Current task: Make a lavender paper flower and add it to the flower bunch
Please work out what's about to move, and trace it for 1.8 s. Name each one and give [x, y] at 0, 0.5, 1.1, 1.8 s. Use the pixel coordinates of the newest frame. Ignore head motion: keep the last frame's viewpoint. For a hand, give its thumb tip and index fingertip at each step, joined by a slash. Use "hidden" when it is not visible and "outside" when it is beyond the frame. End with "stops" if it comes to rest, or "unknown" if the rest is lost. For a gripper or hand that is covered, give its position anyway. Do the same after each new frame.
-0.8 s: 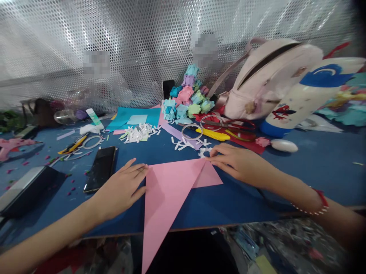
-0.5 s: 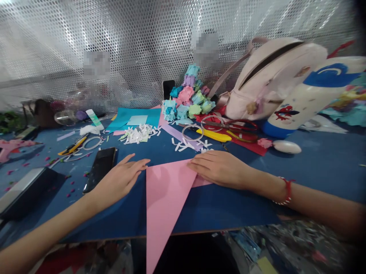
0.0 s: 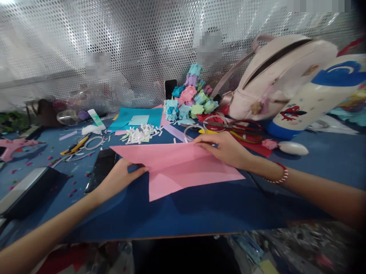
folded pink paper sheet: [176, 165] [171, 157] [171, 154] [164, 171]
left hand: [148, 167]/[148, 165] [147, 164]/[148, 166] [144, 161]/[145, 164] [139, 158]/[144, 157]
right hand: [198, 142]/[192, 147] [195, 152]/[197, 155] [202, 155]/[203, 158] [208, 164]/[199, 163]

